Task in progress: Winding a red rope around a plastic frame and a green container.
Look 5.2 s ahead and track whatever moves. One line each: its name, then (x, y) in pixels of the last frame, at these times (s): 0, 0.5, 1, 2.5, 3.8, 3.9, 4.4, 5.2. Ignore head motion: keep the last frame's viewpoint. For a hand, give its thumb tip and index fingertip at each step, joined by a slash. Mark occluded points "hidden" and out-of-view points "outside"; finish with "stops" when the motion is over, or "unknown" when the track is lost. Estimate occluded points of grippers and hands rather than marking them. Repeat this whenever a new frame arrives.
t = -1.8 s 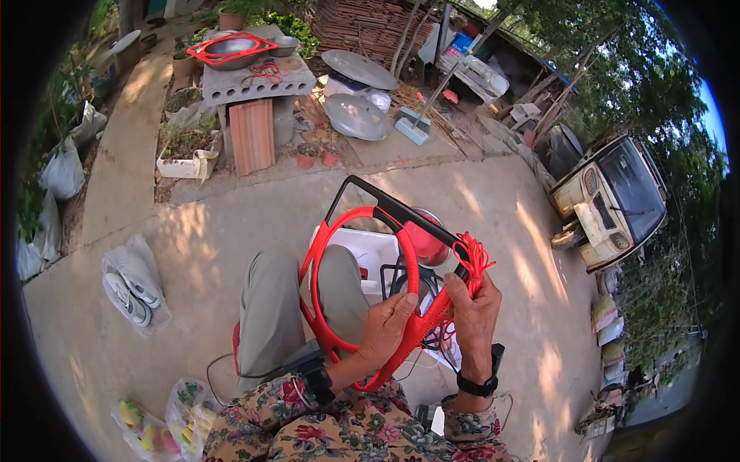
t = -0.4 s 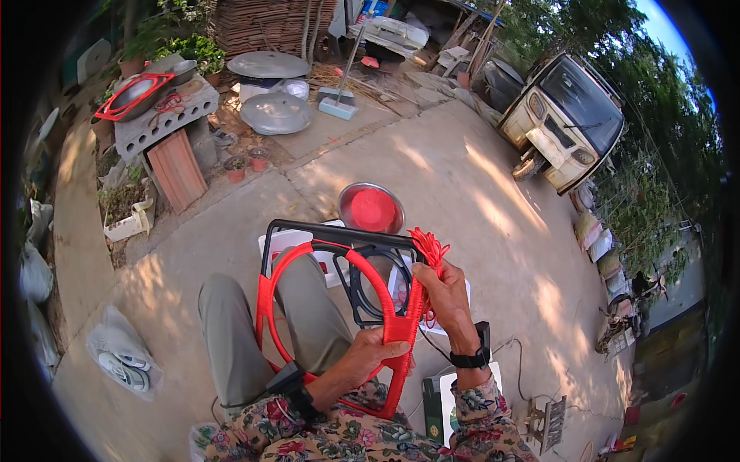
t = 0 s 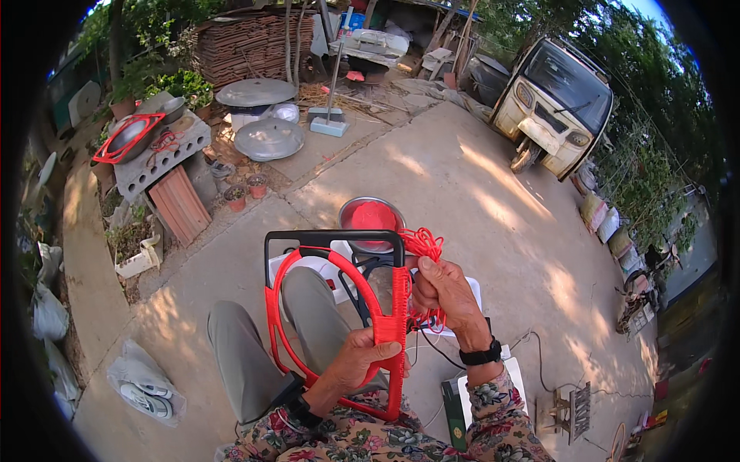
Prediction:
red and black plastic frame: (338, 318) (274, 327) (216, 331) (235, 326) (207, 320) (207, 319) (209, 312) (214, 309)
bundle of red rope: (424, 256) (283, 238) (190, 250) (252, 424) (188, 262) (187, 262) (200, 271) (206, 273)
left hand: (399, 345)/(404, 345) (283, 348)/(293, 312) (203, 381)/(213, 355) (230, 353)/(230, 338) (212, 353)/(203, 336) (210, 352)/(203, 337) (198, 334)/(199, 328) (196, 331)/(196, 326)
right hand: (420, 260)/(409, 270) (264, 246)/(267, 253) (171, 270)/(171, 282) (249, 456)/(230, 432) (191, 274)/(185, 257) (190, 273)/(185, 256) (198, 278)/(196, 268) (205, 280)/(202, 266)

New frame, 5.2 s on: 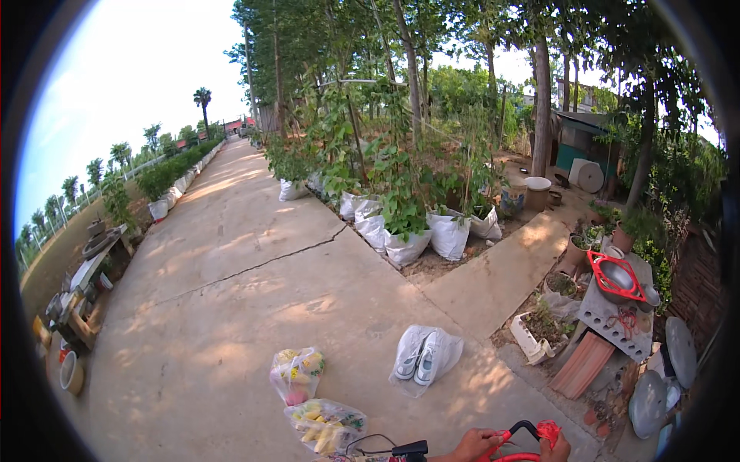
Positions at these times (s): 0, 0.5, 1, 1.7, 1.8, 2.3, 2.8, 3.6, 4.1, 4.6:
red and black plastic frame: (520, 449) (516, 456) outside outside outside outside outside outside (521, 460) (520, 457)
bundle of red rope: (548, 434) (547, 439) (545, 444) (555, 444) (557, 445) (551, 450) (549, 450) (511, 452) (503, 444) (507, 442)
left hand: (503, 439)/(506, 437) (497, 430)/(495, 436) (502, 437)/(506, 433) (471, 461)/outside outside (502, 452)/(499, 460) (508, 444)/(507, 449) (505, 441)/(508, 440) (498, 436)/(501, 432) (499, 434)/(502, 432)
right hand: (544, 437)/(552, 428) (544, 441)/(548, 433) (541, 447)/(545, 440) (549, 452)/(555, 447) (552, 452)/(558, 447) (545, 458)/(555, 453) (545, 457)/(554, 452) outside/(510, 458) (491, 460)/(501, 452) (502, 449)/(518, 438)

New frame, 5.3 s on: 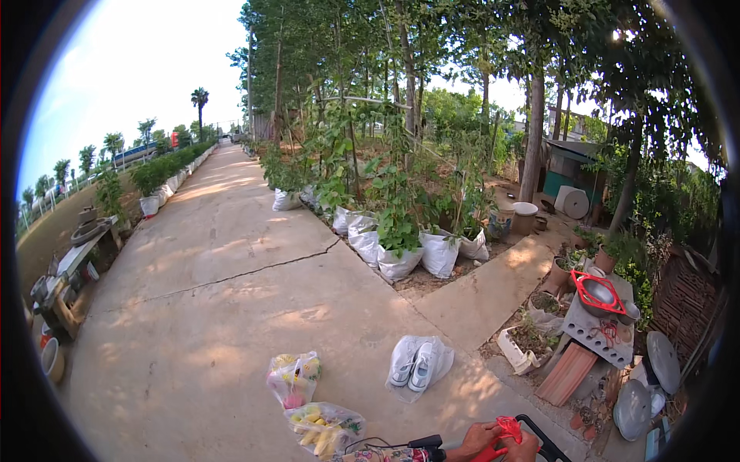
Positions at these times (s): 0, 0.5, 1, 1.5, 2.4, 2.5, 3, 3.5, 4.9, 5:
red and black plastic frame: (520, 444) (523, 442) (528, 455) outside outside outside outside outside outside outside
bundle of red rope: (509, 430) (560, 416) (559, 434) stops
left hand: (502, 425)/(503, 430) (514, 426)/(510, 432) (518, 435)/(509, 449) (515, 441)/(510, 452) (509, 432)/(512, 446) (509, 433)/(512, 447) (515, 440)/(513, 449) (508, 440)/(507, 452) (531, 438)/(528, 448) (528, 438)/(526, 448)
right hand: (505, 437)/(508, 433) (561, 421)/(568, 414) (562, 434)/(561, 430) (560, 440)/(563, 435) (564, 449)/(568, 450) (564, 449)/(568, 450) (563, 447)/(568, 448) (561, 448)/(565, 448) (560, 448)/(573, 441) (560, 448)/(571, 441)

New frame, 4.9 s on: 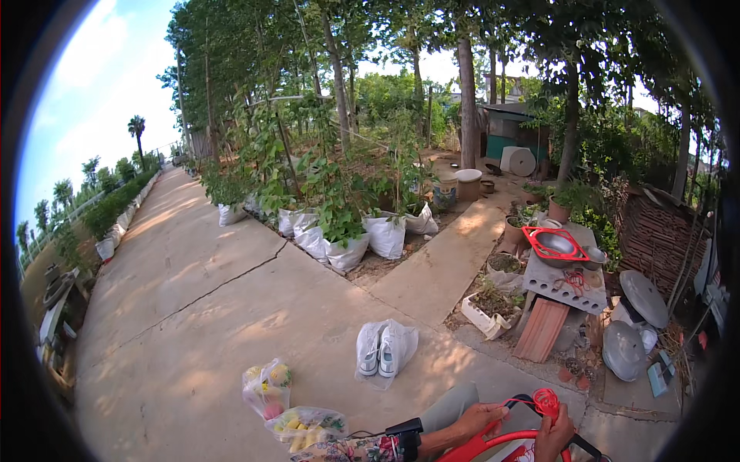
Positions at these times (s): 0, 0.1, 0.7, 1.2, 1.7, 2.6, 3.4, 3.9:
red and black plastic frame: (515, 437) (515, 435) (515, 434) (515, 432) (511, 428) (496, 421) stops
bundle of red rope: (547, 404) (545, 403) (540, 404) (535, 404) (544, 400) (529, 390) (521, 398) (521, 397)
left hand: (507, 409)/(508, 419) (504, 409)/(506, 419) (495, 407)/(496, 421) (493, 410)/(494, 422) (507, 404)/(504, 413) (487, 401)/(489, 410) (480, 403)/(482, 415) (481, 406)/(483, 417)
right hand: (544, 414)/(557, 404) (543, 414)/(555, 404) (539, 414)/(548, 405) (536, 415)/(549, 403) (541, 409)/(553, 399) (528, 402)/(541, 387) (519, 404)/(529, 395) (520, 405)/(531, 395)

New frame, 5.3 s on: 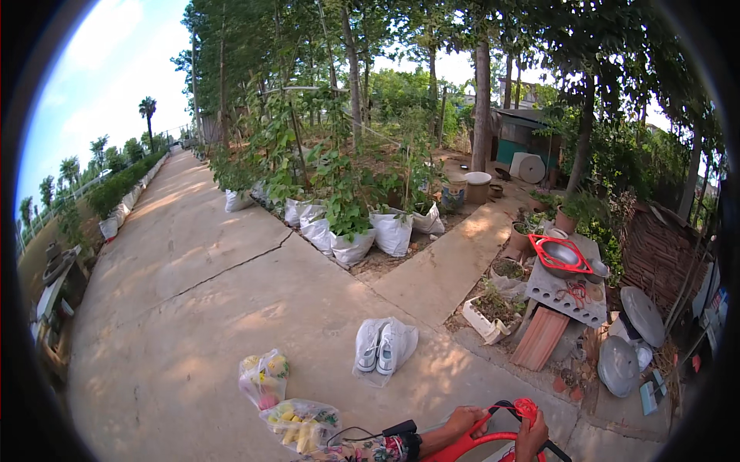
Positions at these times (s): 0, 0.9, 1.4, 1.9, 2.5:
red and black plastic frame: (497, 438) (499, 441) (496, 427) (492, 421) (493, 434)
bundle of red rope: (526, 411) (532, 411) (532, 408) (533, 398) (541, 402)
right hand: (528, 412)/(532, 407) (534, 419)/(536, 418) (530, 413)/(540, 404) (530, 404)/(542, 393) (537, 410)/(552, 400)

